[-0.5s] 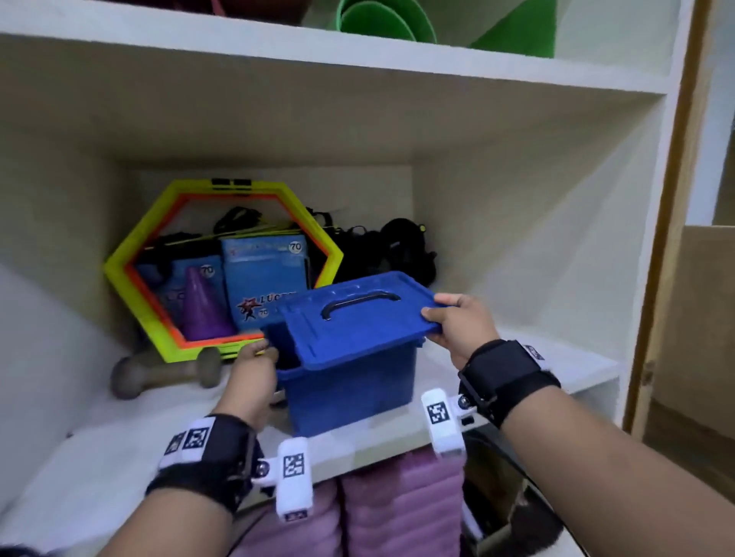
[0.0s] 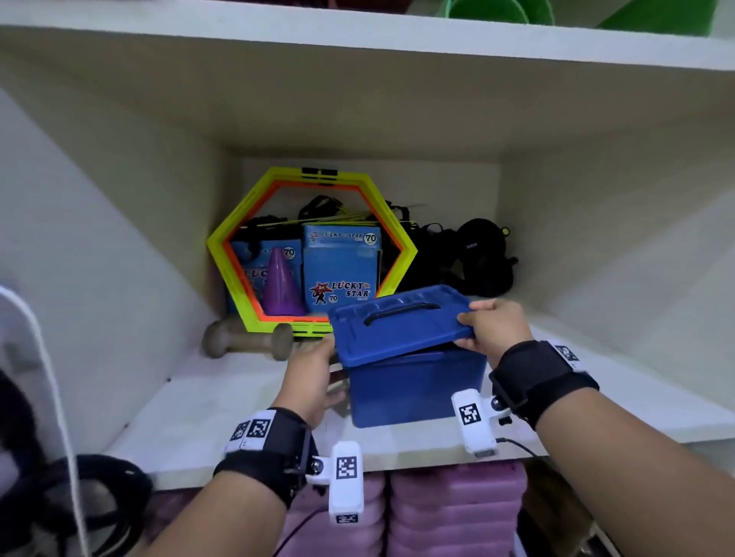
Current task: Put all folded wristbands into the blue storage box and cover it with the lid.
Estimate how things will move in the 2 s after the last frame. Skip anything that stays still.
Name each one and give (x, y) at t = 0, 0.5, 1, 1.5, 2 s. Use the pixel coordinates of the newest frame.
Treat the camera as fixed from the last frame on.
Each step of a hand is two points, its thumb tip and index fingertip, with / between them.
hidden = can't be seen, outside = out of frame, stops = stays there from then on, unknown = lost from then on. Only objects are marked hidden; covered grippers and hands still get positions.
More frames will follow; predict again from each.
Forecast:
blue box lid with black handle: (402, 323) (410, 330) stops
left hand: (337, 337)/(353, 343) (347, 333)/(356, 337) (339, 339)/(327, 330) (336, 343)/(348, 347) (351, 341)/(340, 337)
right hand: (458, 317)/(468, 308) (475, 323)/(482, 334) (478, 328)/(485, 325) (486, 329)/(486, 333) (477, 329)/(476, 330)

